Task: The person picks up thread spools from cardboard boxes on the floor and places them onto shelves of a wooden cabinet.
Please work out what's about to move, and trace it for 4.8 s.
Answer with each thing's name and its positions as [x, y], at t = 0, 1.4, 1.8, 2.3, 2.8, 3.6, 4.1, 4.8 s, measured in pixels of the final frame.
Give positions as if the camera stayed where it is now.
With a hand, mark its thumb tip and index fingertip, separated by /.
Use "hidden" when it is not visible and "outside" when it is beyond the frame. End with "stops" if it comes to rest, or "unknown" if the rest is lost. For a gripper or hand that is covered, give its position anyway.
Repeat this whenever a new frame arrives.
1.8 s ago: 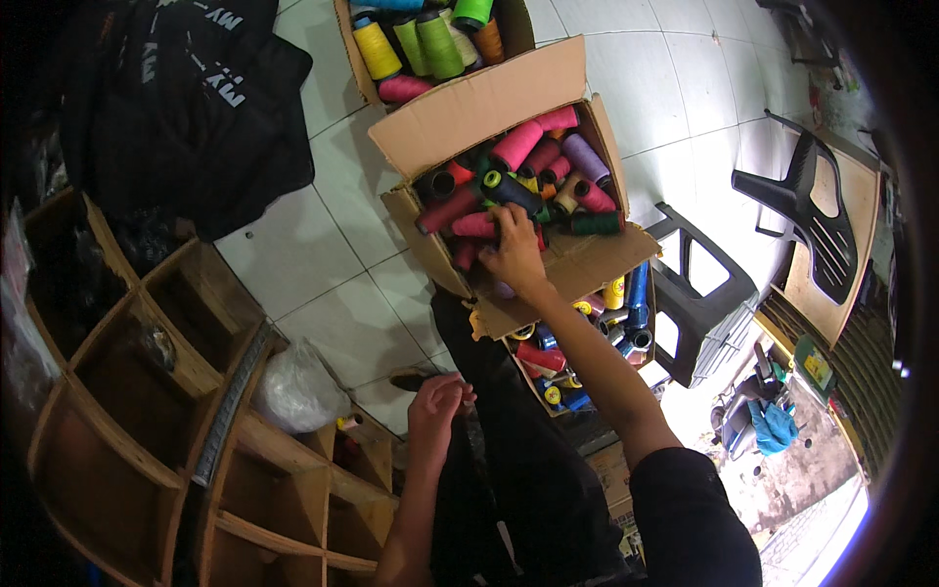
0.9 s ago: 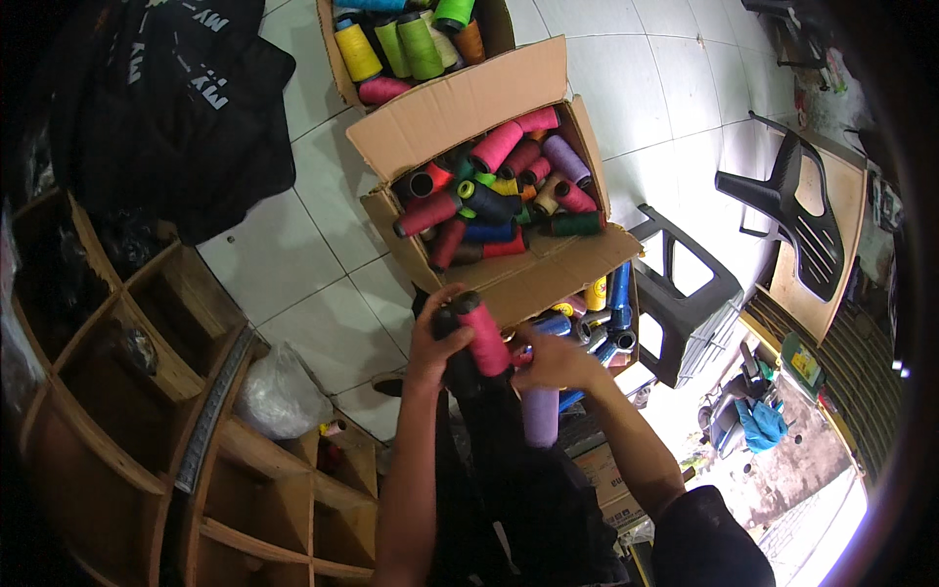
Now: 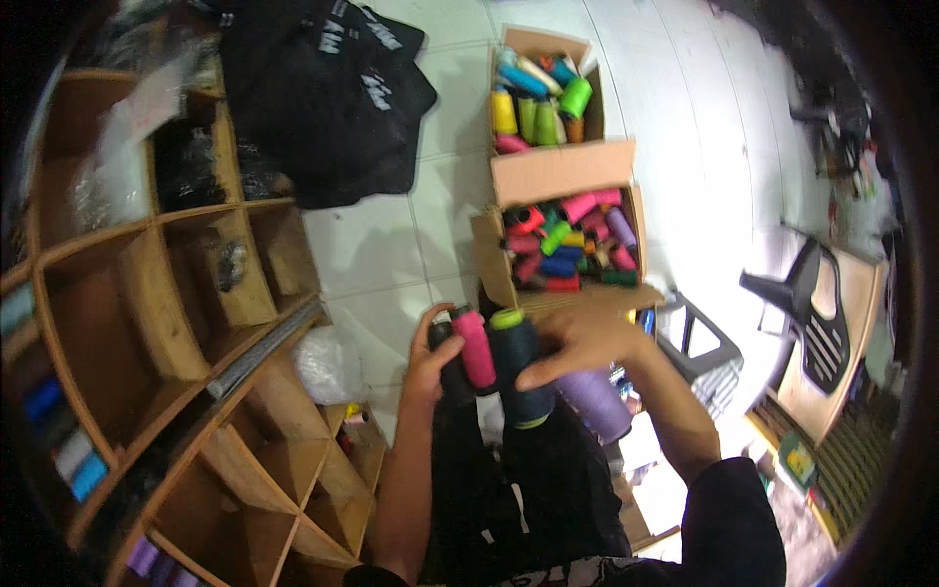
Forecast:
lavender thread spool: [593, 402] outside [163, 569] outside stops
navy thread spool with lime core: [521, 368] outside outside outside outside outside stops
slim pink thread spool: [474, 349] [323, 561] [325, 568] [302, 560] [270, 555] [267, 570] [166, 546] [131, 505]
black thread spool: [449, 367] [353, 559] [355, 565] [328, 566] [299, 565] [291, 579] outside [268, 582]
left hand: [463, 339]/[449, 303] outside/[317, 558] outside/[323, 568] outside/[304, 560] [270, 568]/[256, 542] [269, 579]/[256, 564] [233, 582]/[217, 573] [245, 575]/[236, 571]
right hand: [519, 384]/[547, 362] outside/[212, 578] [176, 553]/[148, 539] [209, 579]/[178, 561] outside/[215, 572] [181, 544]/[154, 526] [176, 557]/[150, 546] [155, 520]/[137, 511]

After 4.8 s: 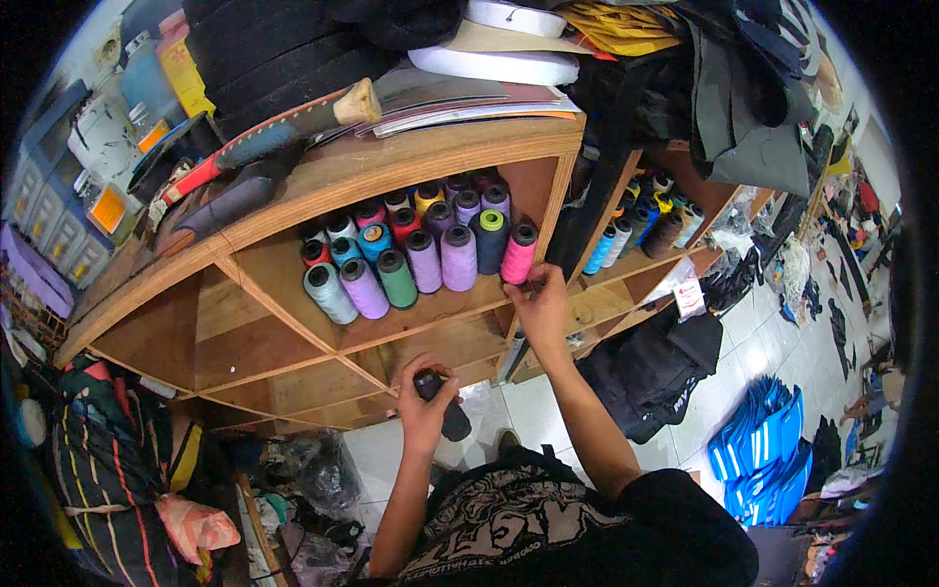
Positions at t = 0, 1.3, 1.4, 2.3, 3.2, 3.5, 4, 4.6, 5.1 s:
navy thread spool with lime core: [491, 242] [491, 242] [491, 242] [506, 220] [346, 372] [336, 382] [339, 374] stops
black thread spool: [442, 405] [489, 269] [491, 269] [526, 302] [505, 209] [482, 229] [483, 240] stops
left hand: [455, 382]/[432, 358] [450, 278]/[444, 253] [450, 256]/[452, 230] [490, 240]/[498, 190] [351, 402]/[296, 326] [350, 406]/[295, 339] [354, 393]/[307, 337] stops
right hand: [511, 285]/[535, 276] [499, 295]/[523, 275] [496, 295]/[511, 252] [526, 310]/[549, 281] [499, 216]/[514, 181] [477, 228]/[480, 196] [494, 241]/[490, 206] [518, 227]/[517, 210] [519, 227]/[520, 222]

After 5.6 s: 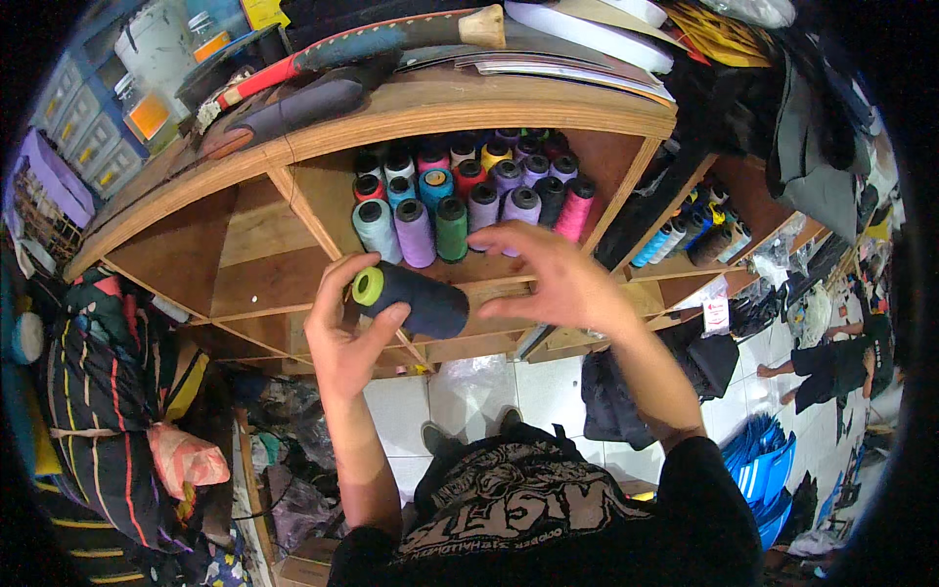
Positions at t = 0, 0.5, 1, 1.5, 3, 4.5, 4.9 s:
navy thread spool with lime core: [412, 299] [411, 262] [459, 311] [452, 340] [564, 247] [556, 235] [556, 235]
left hand: [403, 308]/[371, 257] [369, 271]/[348, 251] [444, 323]/[410, 281] [398, 358]/[385, 282] [559, 260]/[571, 217] [514, 436]/[538, 431] [539, 520]/[551, 523]
right hand: [491, 313]/[479, 232] [434, 350]/[420, 356] [533, 338]/[528, 324] [510, 338]/[509, 334] [543, 280]/[569, 246] [521, 493]/[523, 490] [520, 555]/[522, 558]

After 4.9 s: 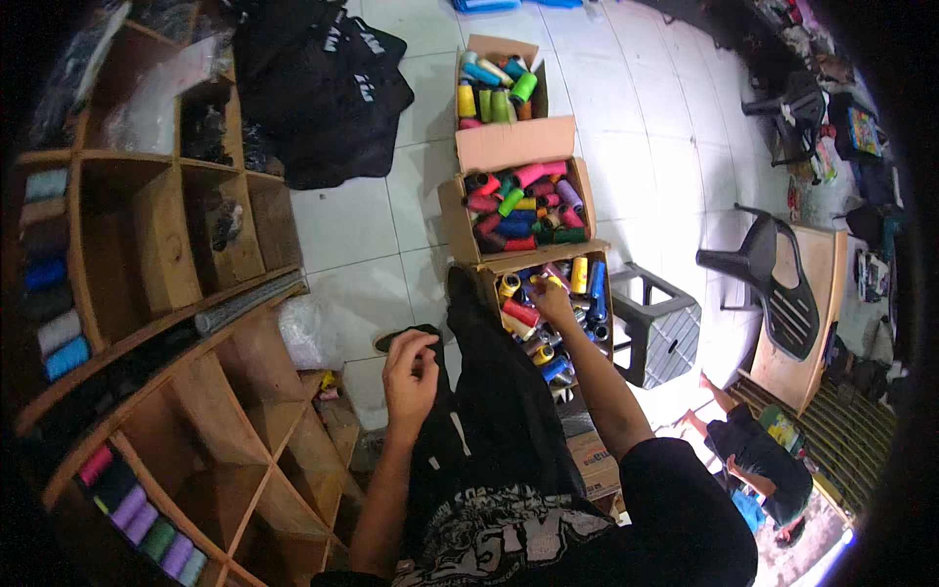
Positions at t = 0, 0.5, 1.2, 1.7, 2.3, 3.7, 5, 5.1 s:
large pink thread spool: [528, 175] [528, 175] [528, 175] [528, 175] [528, 175] [542, 204] [225, 535] [207, 538]
thick maroon thread spool: hidden [540, 185] [540, 185] [540, 185] hidden [531, 193] [276, 508] [265, 517]
slim maroon thread spool: [487, 225] [487, 225] [455, 251] [455, 272] [466, 291] [443, 288] hidden hidden
crimson thread spool: [481, 204] [477, 179] [459, 211] [460, 239] [470, 272] [451, 266] outside outside
left hand: [425, 354]/[431, 338] [462, 316]/[463, 302] [468, 288]/[451, 259] [455, 284]/[450, 265] [462, 304]/[456, 286] [442, 298]/[436, 278] [276, 544]/[250, 475] [270, 551]/[235, 488]
right hand: [525, 292]/[532, 284] [489, 220]/[478, 195] [461, 253]/[457, 245] [522, 197]/[534, 198] [515, 177]/[539, 188] [539, 215]/[537, 208] [252, 544]/[226, 507] [229, 547]/[208, 514]

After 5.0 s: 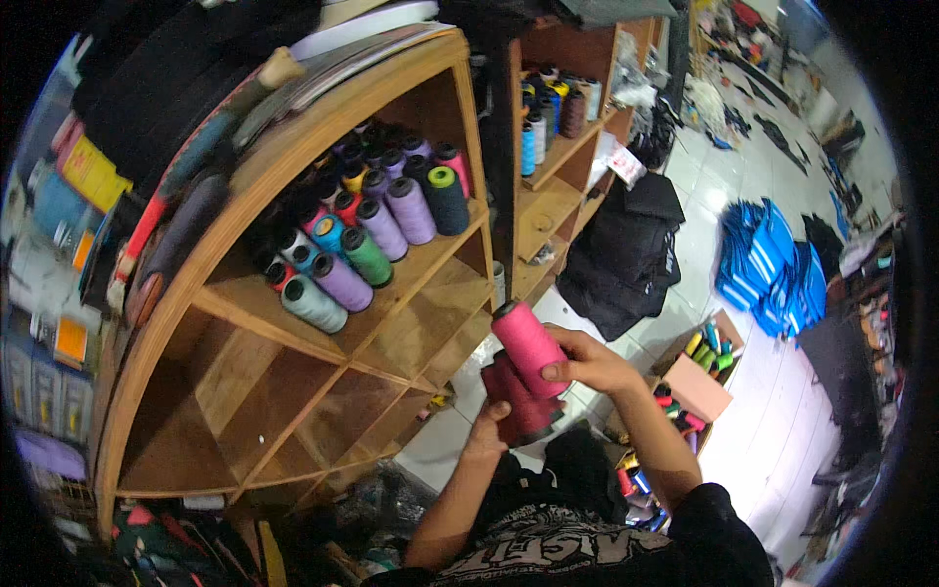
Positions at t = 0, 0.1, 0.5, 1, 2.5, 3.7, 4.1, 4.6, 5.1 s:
large pink thread spool: [530, 349] [522, 331] [438, 245] [400, 247] stops
thick maroon thread spool: [521, 393] [501, 389] [470, 400] [456, 448] [364, 300] [329, 284] stops
slim maroon thread spool: hidden hidden hidden hidden [444, 439] [442, 445] [488, 360] [405, 228] [403, 213]
crimson thread spool: [502, 405] [480, 399] hidden hidden [452, 460] [451, 466] [504, 415] [516, 405] [522, 396]
left hand: [508, 407]/[529, 358] [485, 407]/[504, 350] [463, 424]/[458, 371] [453, 471]/[430, 423] [457, 451]/[429, 426] [456, 454]/[426, 431] [510, 401]/[472, 388] [508, 389]/[491, 389] [512, 385]/[496, 387]
right hand: [546, 378]/[526, 345] [535, 356]/[511, 328] [442, 279]/[451, 233] [405, 275]/[413, 234] [375, 325]/[371, 283] [427, 397]/[415, 375] [501, 361]/[495, 357] [403, 233]/[412, 217] [409, 222]/[414, 210]

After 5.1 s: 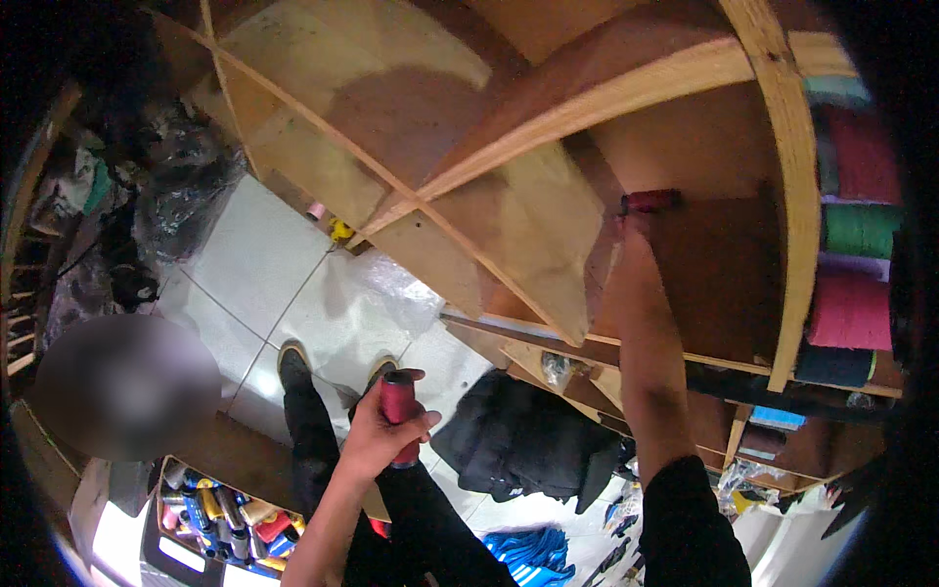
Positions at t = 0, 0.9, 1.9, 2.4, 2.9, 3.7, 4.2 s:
crimson thread spool: [401, 418] [666, 206] [633, 176] [634, 200] stops
open cardboard box of thread spools: hidden hidden [354, 553] [354, 553] [354, 553] [361, 539] [369, 498]
left hand: [436, 420]/[417, 378] [513, 399]/[464, 280] [421, 448]/[360, 404] [310, 535]/[306, 530] [362, 541]/[356, 542] [395, 552]/[394, 566] [397, 528]/[384, 544]
right hand: [624, 205]/[638, 213] [681, 189]/[698, 189] [646, 161]/[665, 156] [473, 296]/[482, 277] [372, 534]/[372, 526] [365, 495]/[367, 485] [375, 441]/[373, 426]

